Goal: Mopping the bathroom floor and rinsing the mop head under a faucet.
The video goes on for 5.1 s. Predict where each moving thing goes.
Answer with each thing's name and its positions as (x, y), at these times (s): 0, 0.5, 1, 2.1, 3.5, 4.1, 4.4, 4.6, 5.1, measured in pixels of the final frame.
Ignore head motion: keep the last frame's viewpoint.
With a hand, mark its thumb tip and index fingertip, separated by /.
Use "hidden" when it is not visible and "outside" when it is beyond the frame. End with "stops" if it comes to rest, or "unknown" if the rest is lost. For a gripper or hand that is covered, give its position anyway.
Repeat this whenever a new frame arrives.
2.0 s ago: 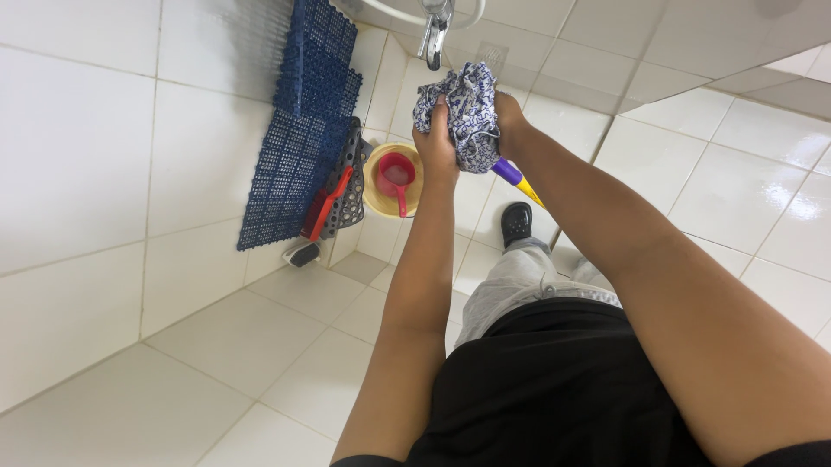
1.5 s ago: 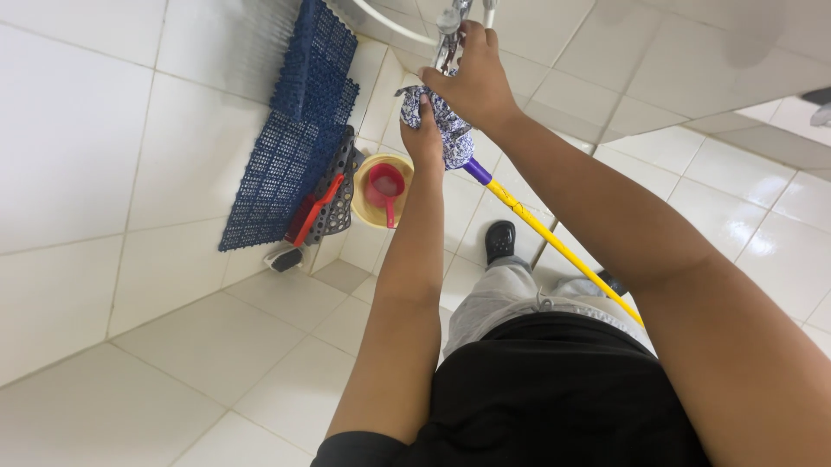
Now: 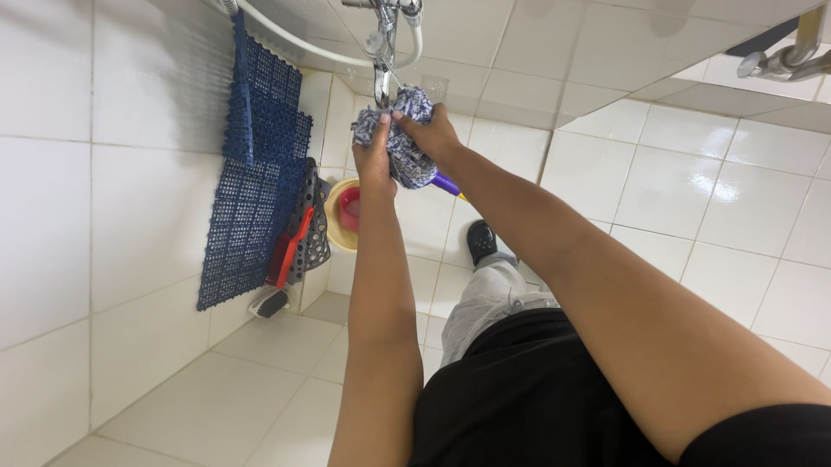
string mop with yellow handle: (406, 143) (412, 139) (404, 136) (408, 148) (410, 160) (414, 161) (411, 158) (413, 162) (433, 163)
chrome faucet lever: (378, 49) (378, 49) (378, 49) (378, 49) (378, 49) (376, 63) (374, 81) stops
left hand: (385, 118)/(380, 115) (398, 121)/(392, 118) (369, 130)/(369, 128) (375, 136)/(378, 132) (387, 140)/(375, 139) (392, 130)/(378, 125) (389, 134)/(377, 128) (387, 134)/(381, 132) (410, 128)/(414, 127)
right hand: (395, 114)/(424, 113) (396, 142)/(421, 86) (417, 118)/(417, 97) (413, 132)/(418, 119) (408, 87)/(419, 93) (351, 76)/(367, 110) (389, 90)/(385, 108) (412, 136)/(440, 110) (415, 115)/(408, 130)

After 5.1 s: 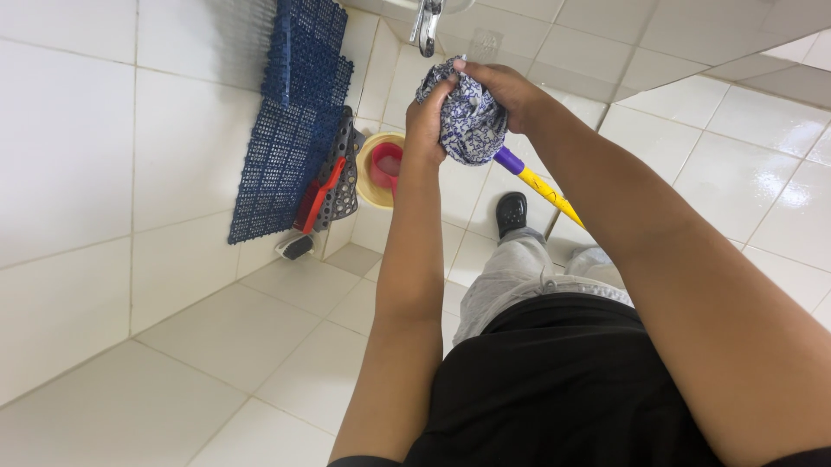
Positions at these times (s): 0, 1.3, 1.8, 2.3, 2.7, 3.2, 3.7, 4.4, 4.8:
string mop with yellow handle: (469, 119) (464, 129) (459, 122) (452, 120) (453, 119) (449, 96) (435, 96) (439, 94) (440, 85)
left hand: (450, 78)/(455, 78) (448, 81)/(436, 76) (435, 70)/(431, 70) (420, 61)/(423, 59) (421, 68)/(429, 72) (447, 92)/(430, 88) (426, 98)/(421, 99) (410, 91)/(415, 84) (411, 89)/(423, 83)
right hand: (456, 63)/(448, 80) (460, 76)/(451, 85) (456, 62)/(450, 73) (429, 60)/(446, 60) (441, 59)/(448, 70) (452, 37)/(462, 51) (441, 51)/(453, 65) (433, 63)/(448, 48) (443, 56)/(464, 52)

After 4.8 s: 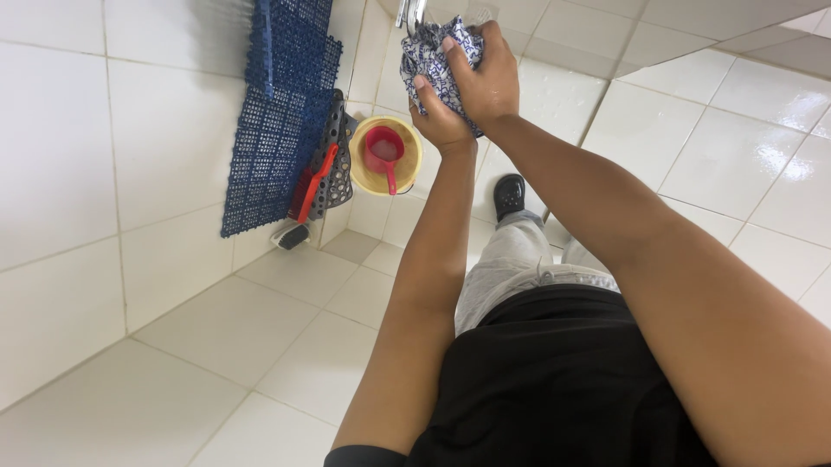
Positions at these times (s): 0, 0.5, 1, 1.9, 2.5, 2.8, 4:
string mop with yellow handle: (445, 73) (443, 79) (467, 90) (541, 137) (559, 144) (601, 148) (747, 188)
left hand: (414, 78)/(425, 69) (406, 76)/(418, 74) (419, 74)/(443, 60) (492, 89)/(462, 103) (819, 257)/outside (793, 292)/(781, 273) (777, 259)/(776, 243)
right hand: (449, 42)/(471, 36) (459, 41)/(470, 25) (529, 171)/(533, 166) (606, 181)/(619, 180) (610, 167)/(618, 151) (612, 206)/(629, 186) outside

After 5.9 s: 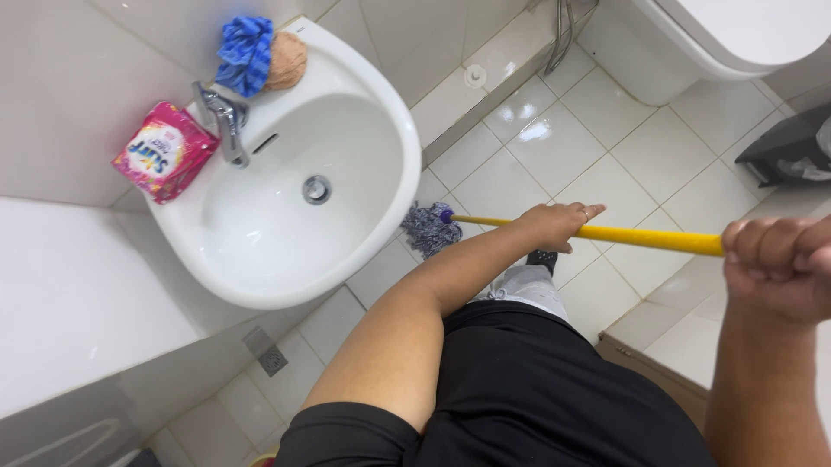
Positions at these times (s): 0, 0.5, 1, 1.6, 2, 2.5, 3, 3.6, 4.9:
string mop with yellow handle: (439, 223) (490, 172) (469, 201) (429, 344) (466, 329) (582, 164) (568, 138) (517, 166) (693, 24)
left hand: (565, 251)/(604, 206) (695, 163)/(703, 158) (641, 156)/(636, 142) (528, 262)/(519, 256) (561, 244)/(552, 238) (815, 125)/(820, 115) (731, 105)/(737, 90) (565, 143)/(553, 136) outside

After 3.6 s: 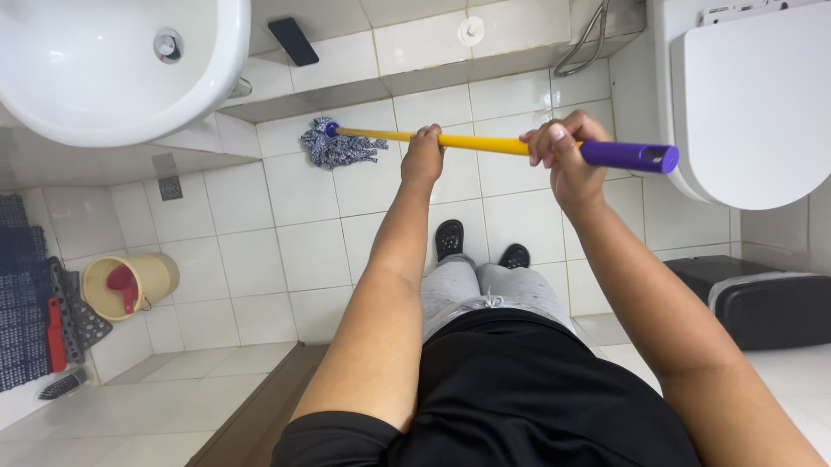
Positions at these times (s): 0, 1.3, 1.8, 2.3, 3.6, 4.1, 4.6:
string mop with yellow handle: (335, 136) (634, 105) (509, 152) (347, 245) (627, 171) (648, 167) (589, 185)
left hand: (443, 146)/(440, 133) (822, 178)/outside (722, 145)/(741, 129) (484, 189)/(485, 169) outside outside (754, 210)/(760, 195)

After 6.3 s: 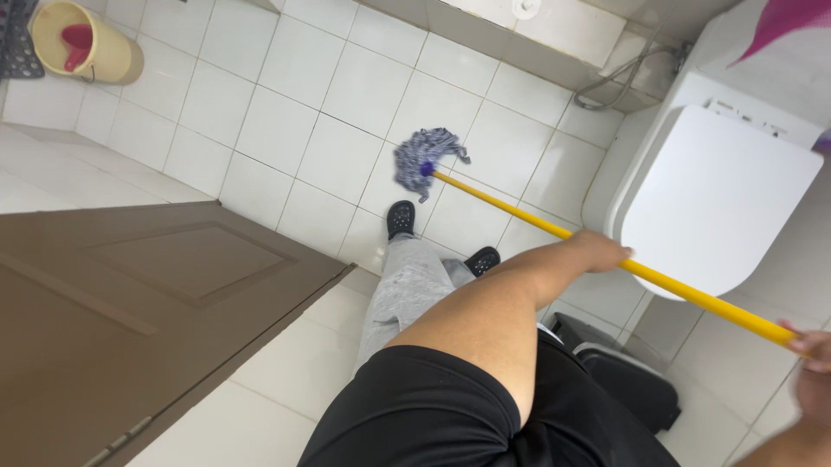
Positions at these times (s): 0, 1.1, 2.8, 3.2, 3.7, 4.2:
string mop with yellow handle: (426, 165) (322, 32) (438, 292) (471, 297) (415, 235) (515, 279)
left hand: (616, 259)/(626, 254) (504, 45)/(515, 39) (415, 133)/(402, 142) (411, 170)/(401, 176) (331, 63)/(319, 69) (403, 140)/(390, 149)
right hand: (830, 340)/(800, 359) (683, 27)/(679, 59) outside (313, 73)/(327, 59) unknown

